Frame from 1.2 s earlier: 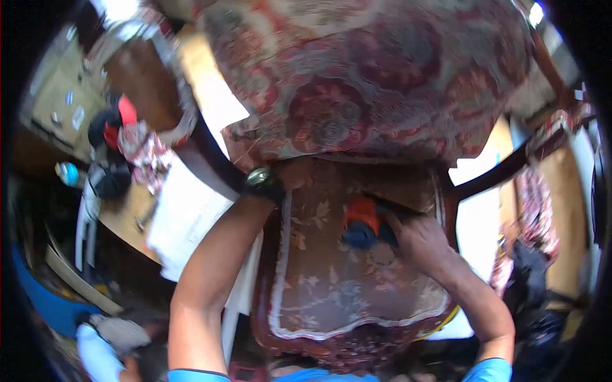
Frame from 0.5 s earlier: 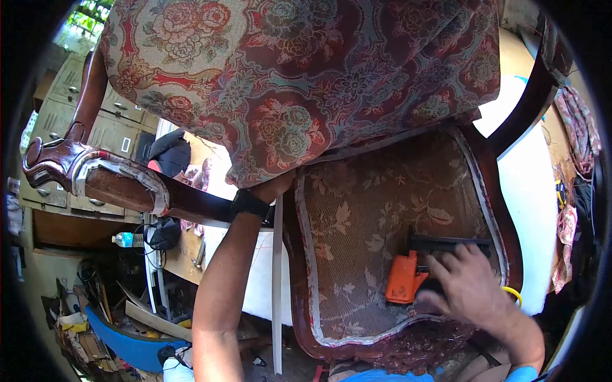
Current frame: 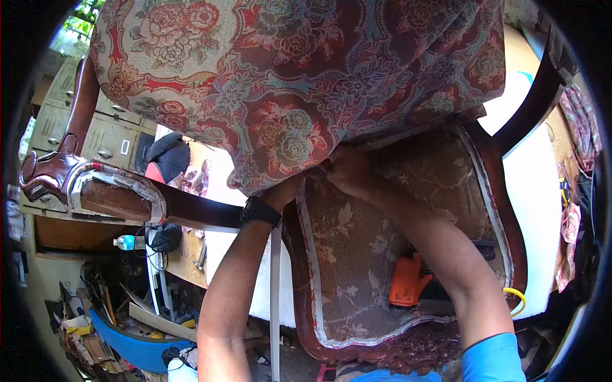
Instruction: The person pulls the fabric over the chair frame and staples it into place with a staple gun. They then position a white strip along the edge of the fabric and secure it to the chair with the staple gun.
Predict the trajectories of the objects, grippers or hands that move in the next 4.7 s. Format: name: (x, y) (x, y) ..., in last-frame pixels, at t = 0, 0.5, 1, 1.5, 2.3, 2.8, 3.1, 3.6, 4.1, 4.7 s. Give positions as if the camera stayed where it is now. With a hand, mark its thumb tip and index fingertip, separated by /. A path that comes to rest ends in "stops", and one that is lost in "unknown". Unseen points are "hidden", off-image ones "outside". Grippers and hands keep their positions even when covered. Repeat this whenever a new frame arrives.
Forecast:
orange and black staple gun: (421, 274) (421, 274) (421, 274) (421, 274) (421, 274) (421, 274) (421, 274) (421, 274) (421, 274) (433, 276)
floral upholstery fabric: (296, 84) (299, 92) (297, 89) (298, 90) (309, 95) (319, 64) (304, 82) (299, 88) (295, 89) (314, 78)
long white strip: (275, 291) (267, 282) (295, 297) (271, 282) (240, 305) hidden hidden hidden hidden hidden
left hand: (307, 165)/(305, 149) (307, 171)/(306, 156) (298, 169)/(299, 158) (301, 181)/(303, 161) (294, 243)/(297, 229) (312, 176)/(317, 160) (311, 168)/(314, 158) (305, 174)/(314, 156) (306, 187)/(309, 161) (311, 190)/(306, 164)
right hand: (320, 166)/(310, 158) (312, 165)/(311, 157) (313, 170)/(316, 160) (314, 165)/(312, 157) (325, 167)/(320, 159) (253, 159)/(247, 149) (338, 162)/(329, 151) (336, 180)/(325, 156) (331, 180)/(327, 158) (439, 312)/(444, 288)

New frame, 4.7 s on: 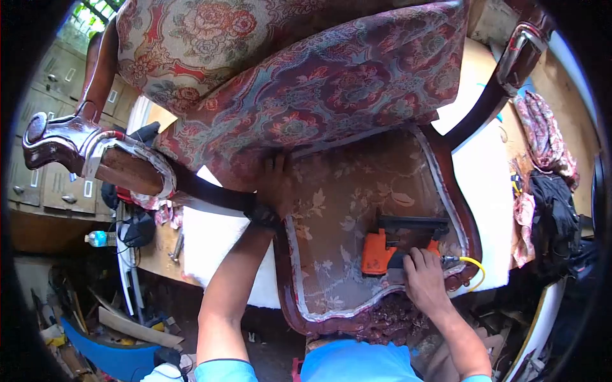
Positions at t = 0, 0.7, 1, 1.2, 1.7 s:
orange and black staple gun: (398, 246) (342, 165) (326, 158) (323, 159) (320, 156)
right hand: (407, 276)/(409, 254) (350, 190)/(348, 178) (334, 179)/(333, 170) (327, 178)/(327, 169) (326, 178)/(327, 170)

